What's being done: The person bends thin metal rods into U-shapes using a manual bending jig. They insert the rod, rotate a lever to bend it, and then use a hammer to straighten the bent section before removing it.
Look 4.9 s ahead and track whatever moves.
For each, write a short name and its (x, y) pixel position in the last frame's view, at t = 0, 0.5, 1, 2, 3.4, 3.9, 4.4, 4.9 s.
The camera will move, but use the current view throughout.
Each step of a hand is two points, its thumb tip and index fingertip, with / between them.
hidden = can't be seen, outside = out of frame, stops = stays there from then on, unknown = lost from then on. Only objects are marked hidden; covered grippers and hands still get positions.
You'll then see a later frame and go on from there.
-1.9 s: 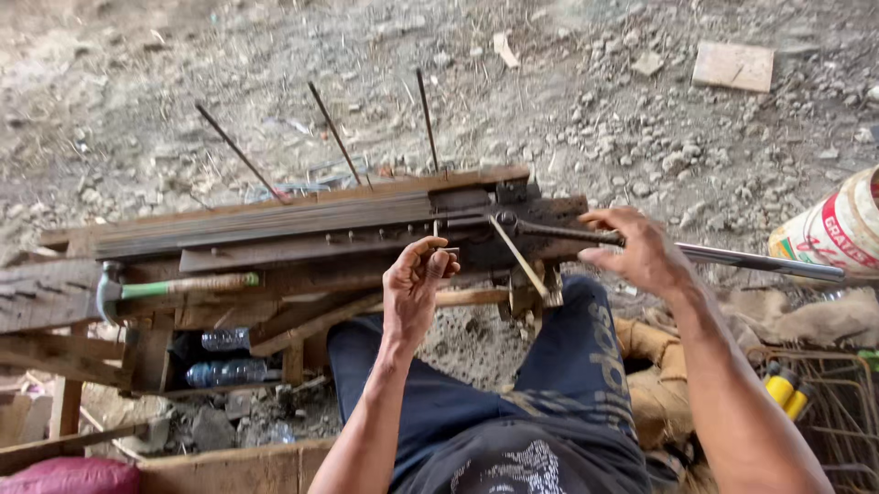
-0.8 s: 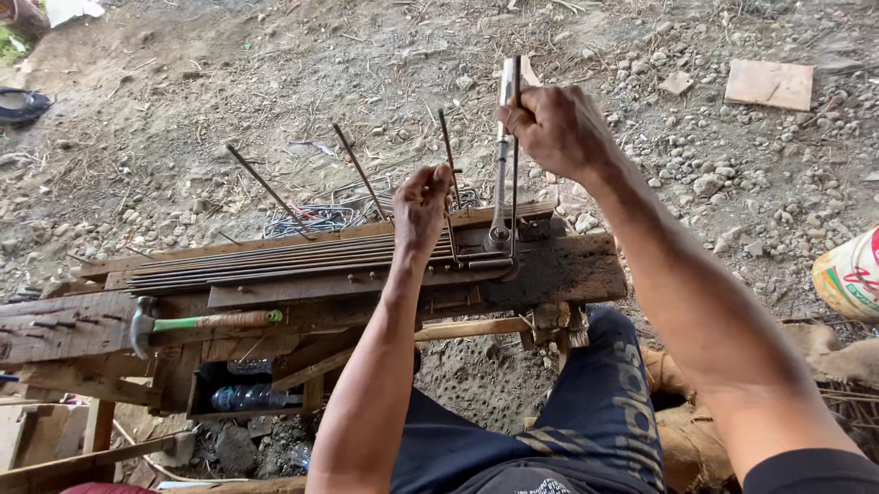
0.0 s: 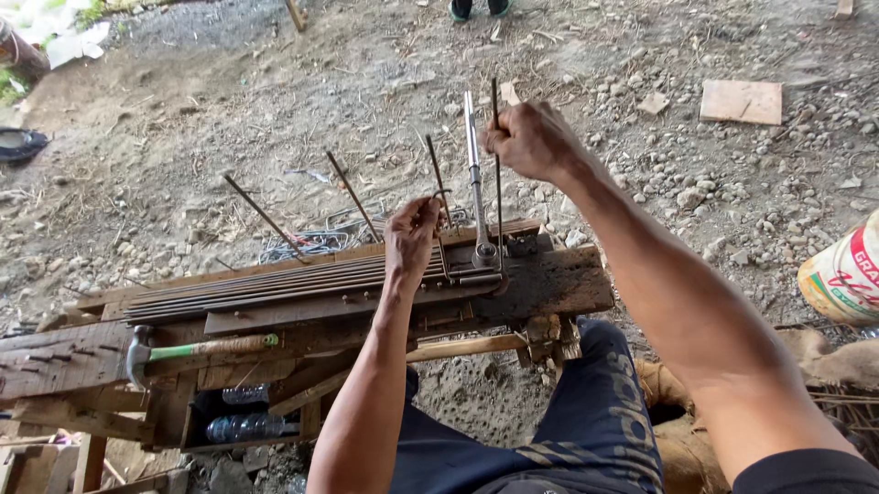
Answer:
thin metal rod bent into a stirrup: (497, 273) (461, 247) (452, 260) (420, 284) (414, 289) (414, 290) (399, 291) (398, 291)
metal bending lever with chrome handle: (475, 176) (475, 176) (475, 176) (475, 176) (511, 180) (602, 192) (620, 203) (674, 285)
left hand: (434, 203)/(441, 205) (428, 276)/(428, 262) (395, 307)/(410, 289) (396, 318)/(394, 296) (397, 327)/(387, 301) (400, 326)/(389, 302) (512, 328)/(507, 328) (510, 326)/(508, 331)
right hand: (489, 139)/(499, 151) (544, 161)/(538, 179) (608, 226)/(589, 230) (543, 260)/(534, 268) (514, 198)/(509, 204) (607, 211)/(620, 207) (616, 216)/(625, 215) (661, 300)/(695, 312)

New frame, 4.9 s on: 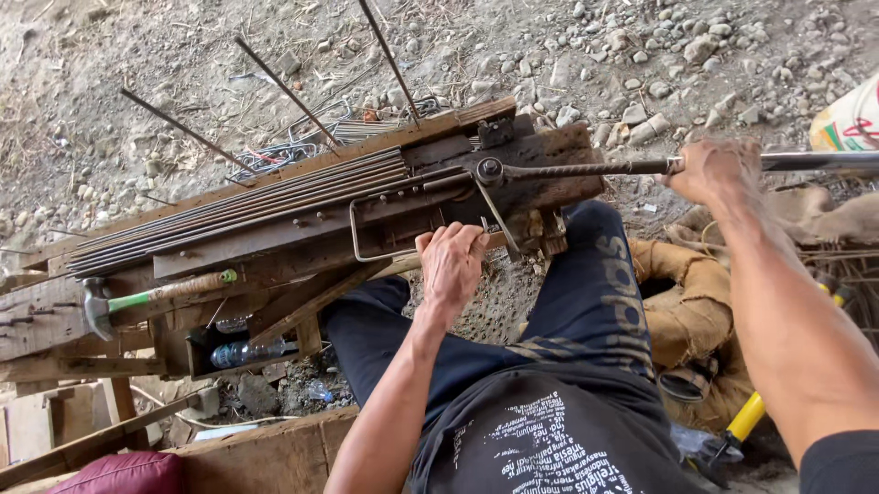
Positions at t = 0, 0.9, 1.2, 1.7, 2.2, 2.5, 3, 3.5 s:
thin metal rod bent into a stirrup: (353, 213) (357, 222) (357, 222) (358, 218) (357, 218) (365, 193) (453, 175) (439, 182)
metal bending lever with chrome handle: (673, 165) (693, 239) (688, 202) (679, 177) (673, 170) stops
left hand: (486, 235)/(484, 240) (482, 242)/(482, 245) (486, 254)/(483, 232) (489, 255)/(487, 236) (410, 270)/(395, 249) (334, 182)/(340, 192) (485, 290)/(479, 269) (501, 289)/(487, 268)
right hand: (658, 181)/(696, 190) (662, 245)/(687, 249) (673, 215)/(687, 218) (676, 194)/(684, 194) (681, 189)/(686, 181) (672, 179)/(685, 178) (679, 186)/(688, 171) (667, 185)/(688, 183)

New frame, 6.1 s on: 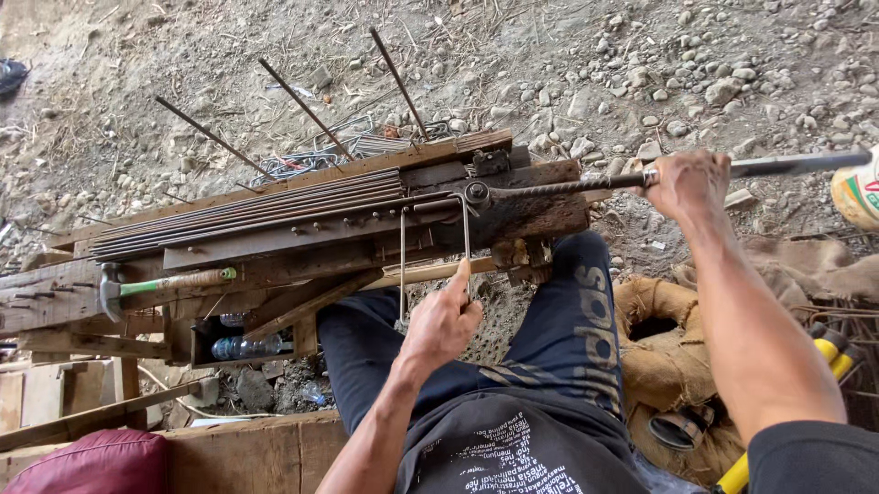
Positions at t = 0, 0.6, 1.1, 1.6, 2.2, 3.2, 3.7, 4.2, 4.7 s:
thin metal rod bent into a stirrup: (433, 200) (431, 204) (430, 207) (420, 120) (420, 247) hidden hidden hidden hidden
straight thin metal rod: hidden hidden hidden hidden hidden hidden hidden (266, 266) (419, 259)
metal bending lever with chrome handle: (652, 177) (631, 318) (666, 241) (664, 238) (433, 85) stops
left hand: (472, 305)/(463, 257) (468, 303)/(458, 260) (473, 293)/(461, 247) (369, 121)/(383, 106) (322, 255)/(335, 241) (327, 339)/(327, 320) (346, 337)/(353, 316) (299, 285)/(301, 269) (339, 305)/(338, 291)
right hand: (634, 188)/(659, 184) (620, 328)/(641, 340) (648, 260)/(676, 263) (653, 251)/(676, 251) (495, 238)/(480, 209) (361, 162)/(363, 158) (371, 185)/(374, 184) (385, 305)/(384, 311) (489, 334)/(484, 343)

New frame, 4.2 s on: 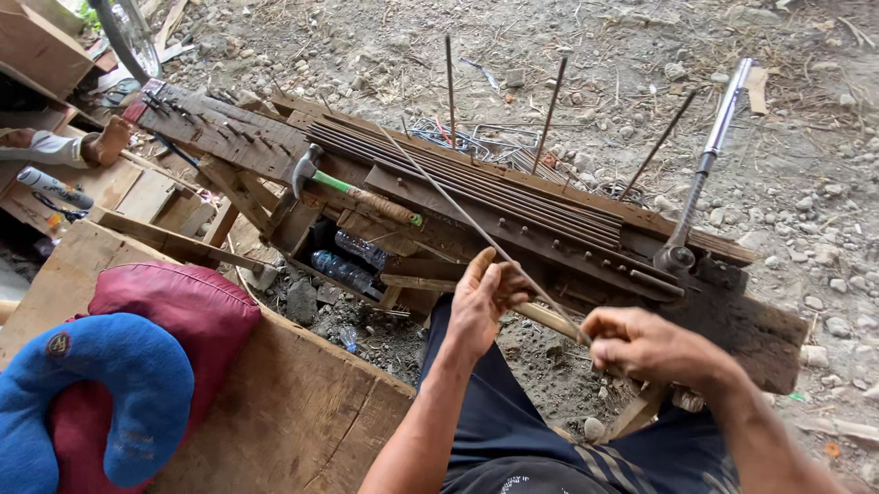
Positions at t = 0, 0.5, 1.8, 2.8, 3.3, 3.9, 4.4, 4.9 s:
straight thin metal rod: (488, 239) (617, 319) (552, 230) (448, 264) (365, 305) (368, 271) (657, 371) (648, 357)
green-handled claw hammer: (350, 191) (350, 191) (350, 191) (350, 191) (349, 190) (441, 211) outside outside
left hand: (500, 272)/(500, 256) (533, 314)/(535, 300) (516, 215)/(515, 214) (495, 299)/(493, 295) (396, 354)/(402, 346) (374, 389)/(389, 371) (531, 427)/(547, 438) (520, 401)/(520, 414)
right hand: (590, 348)/(579, 350) (657, 435)/(640, 437) (713, 301)/(711, 297) (578, 322)/(558, 326) (392, 229)/(385, 205) (484, 290)/(480, 285) outside outside

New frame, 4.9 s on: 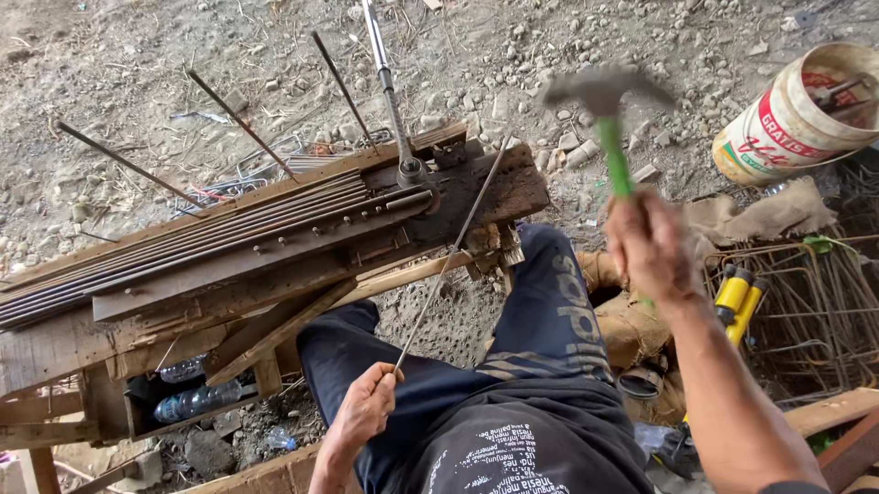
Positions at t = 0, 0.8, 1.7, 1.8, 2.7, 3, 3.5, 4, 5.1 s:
straight thin metal rod: (450, 258) (445, 265) (450, 255) (450, 252) (465, 296) (462, 276) (478, 218) (481, 220) (485, 211)
green-handled claw hammer: (621, 172) (548, 186) (643, 130) (574, 177) (589, 236) (597, 237) (544, 202) (544, 196) (611, 168)
left hand: (393, 376)/(402, 384) (383, 379)/(392, 395) (392, 363)/(403, 378) (392, 359)/(403, 374) (471, 308)/(476, 313) (467, 296)/(465, 301) (462, 275)/(457, 282) (447, 307)/(443, 317) (467, 260)/(476, 274)
right hand: (623, 207)/(612, 224) (561, 194)/(560, 208) (616, 178)/(603, 190) (577, 205)/(576, 217) (596, 252)/(590, 270) (601, 249)/(594, 271) (553, 215)/(559, 229) (542, 219)/(552, 238) (606, 200)/(592, 213)

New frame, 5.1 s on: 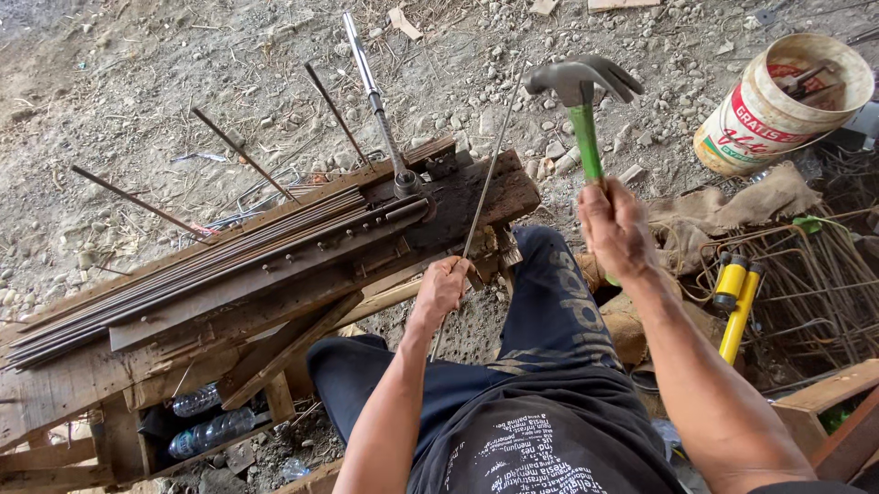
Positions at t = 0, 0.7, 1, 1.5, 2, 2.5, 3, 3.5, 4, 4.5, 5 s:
straight thin metal rod: (478, 213) (478, 209) (471, 202) (443, 259) (406, 322) (397, 299) (303, 267) (298, 253) stops
green-handled claw hammer: (589, 158) (535, 195) (411, 223) (112, 389) (128, 372) stops
left hand: (465, 261)/(475, 273) (461, 279)/(471, 286) (448, 306)/(451, 318) (425, 353)/(436, 357) (379, 384)/(386, 383) (311, 392)/(318, 375) (200, 324)/(201, 320) (265, 266)/(243, 248) (286, 259)/(279, 248) stops
right hand: (588, 188)/(578, 202) (538, 215)/(545, 221) (442, 265)/(425, 225) (148, 376)/(119, 376) (207, 340)/(195, 333) (559, 152)/(550, 147) (475, 177)/(479, 173) (447, 186)/(448, 186) (444, 185)/(444, 186) (439, 187)/(442, 191) (422, 136)/(376, 123)

